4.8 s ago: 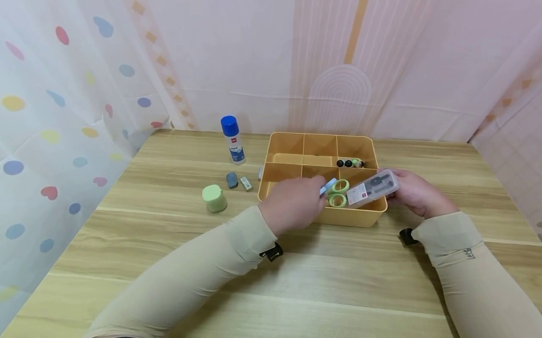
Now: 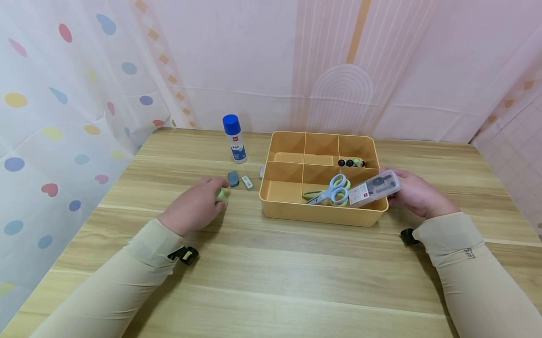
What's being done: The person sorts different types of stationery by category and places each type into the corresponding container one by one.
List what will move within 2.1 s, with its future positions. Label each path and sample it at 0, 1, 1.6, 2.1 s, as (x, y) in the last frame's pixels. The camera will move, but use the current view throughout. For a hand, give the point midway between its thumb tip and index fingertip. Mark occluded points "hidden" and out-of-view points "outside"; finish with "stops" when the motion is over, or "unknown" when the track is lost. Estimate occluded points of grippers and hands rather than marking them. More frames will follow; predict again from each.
pale green barrel pencil sharpener: (220, 194) (224, 190) (239, 182) hidden
left hand: (215, 191) (220, 187) (235, 180) unknown

